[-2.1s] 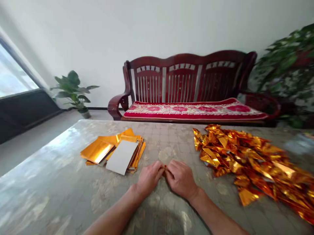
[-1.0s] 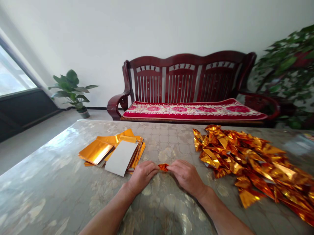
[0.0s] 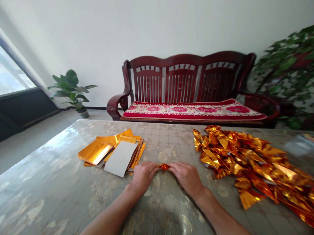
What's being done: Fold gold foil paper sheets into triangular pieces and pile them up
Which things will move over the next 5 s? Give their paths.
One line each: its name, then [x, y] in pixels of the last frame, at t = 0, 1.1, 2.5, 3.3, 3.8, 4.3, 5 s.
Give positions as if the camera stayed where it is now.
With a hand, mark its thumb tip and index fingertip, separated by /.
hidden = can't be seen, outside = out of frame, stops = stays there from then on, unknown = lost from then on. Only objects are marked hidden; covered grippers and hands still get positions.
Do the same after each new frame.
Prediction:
left hand: [158, 167]/[159, 167] [159, 170]/[161, 175] [158, 163]/[162, 162] [159, 165]/[162, 164] [158, 165]/[163, 162] [158, 166]/[163, 166] [159, 164]/[162, 166]
right hand: [169, 168]/[169, 167] [168, 169]/[165, 173] [176, 166]/[170, 162] [174, 166]/[167, 160] [171, 166]/[167, 167] stops

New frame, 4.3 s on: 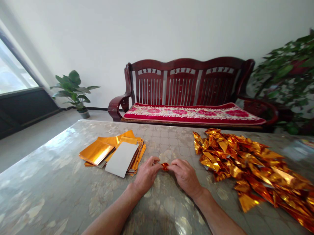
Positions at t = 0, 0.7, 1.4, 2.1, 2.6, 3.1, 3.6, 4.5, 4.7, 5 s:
folded gold foil piece: [165, 166] [165, 165] [165, 165] [165, 164] [163, 162] [187, 147] [227, 129] hidden hidden hidden
left hand: [159, 167]/[164, 168] [159, 166]/[163, 168] [159, 167]/[164, 167] [158, 165]/[161, 167] [151, 162]/[154, 154] [152, 165]/[157, 160] [152, 165]/[158, 163] [159, 177]/[166, 177] [158, 180]/[164, 178] [131, 157]/[133, 152]
right hand: [172, 167]/[167, 168] [172, 167]/[167, 167] [173, 166]/[167, 166] [173, 167]/[168, 167] [172, 165]/[166, 162] [196, 151]/[191, 142] [234, 133]/[232, 126] [181, 160]/[175, 158] stops

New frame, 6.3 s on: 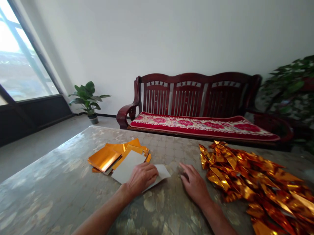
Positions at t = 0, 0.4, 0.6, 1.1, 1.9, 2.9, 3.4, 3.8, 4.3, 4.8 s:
gold foil sheet with white back: [156, 176] [174, 176] [172, 172] [172, 169] stops
left hand: [157, 174]/[155, 178] [175, 183]/[175, 180] [175, 187]/[178, 174] [162, 175]/[169, 169] [165, 175]/[168, 177] [168, 175]/[164, 180] [166, 175]/[162, 179] stops
right hand: [185, 175]/[179, 164] [184, 179]/[177, 176] [182, 176]/[177, 176] [184, 175]/[179, 176] [182, 178]/[178, 177] [184, 178]/[184, 181] [186, 179]/[186, 182] stops

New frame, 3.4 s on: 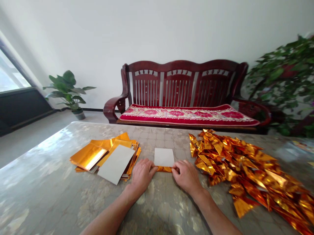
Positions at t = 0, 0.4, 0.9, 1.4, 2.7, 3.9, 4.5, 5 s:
left hand: [156, 166]/[152, 171] [155, 166]/[152, 171] [156, 167]/[152, 171] [155, 168]/[153, 171] [156, 169]/[156, 173] [157, 168]/[153, 171] [156, 168]/[159, 164] [162, 179]/[166, 172]
right hand: [176, 168]/[175, 171] [176, 168]/[176, 171] [175, 169]/[176, 171] [175, 168]/[176, 172] [171, 170]/[173, 175] [174, 168]/[176, 173] [173, 169]/[176, 171] [170, 167]/[171, 160]

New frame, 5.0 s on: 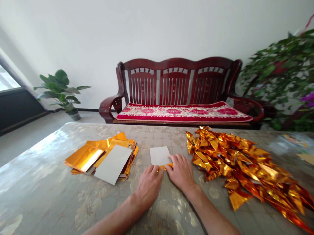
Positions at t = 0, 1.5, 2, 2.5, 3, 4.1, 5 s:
gold foil sheet with white back: [160, 158] [159, 156] [149, 161] [160, 158] stops
left hand: [160, 177]/[164, 170] [159, 178]/[163, 176] [157, 169]/[161, 161] [156, 166]/[158, 164] [157, 166]/[157, 170] [154, 162]/[151, 167] [154, 163]/[150, 168]
right hand: [168, 165]/[169, 158] [174, 161]/[172, 156] [166, 168]/[161, 163] [168, 164]/[165, 166] [167, 166]/[165, 166] [170, 161]/[169, 162] [170, 161]/[169, 164]

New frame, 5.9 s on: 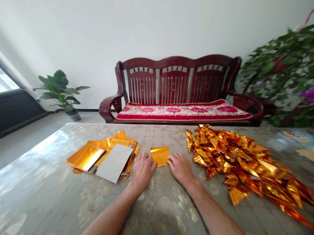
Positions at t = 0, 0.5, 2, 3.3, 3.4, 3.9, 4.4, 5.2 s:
left hand: [155, 162]/[152, 164] [155, 162]/[152, 164] [159, 174]/[164, 166] [154, 169]/[158, 166] [154, 168]/[158, 167] [156, 166]/[158, 166] [155, 166]/[158, 167] [161, 159]/[158, 158]
right hand: [169, 160]/[169, 162] [169, 160]/[169, 162] [166, 162]/[168, 154] [172, 161]/[170, 162] [172, 161]/[170, 162] [173, 160]/[170, 162] [172, 163]/[171, 164] [170, 159]/[167, 160]

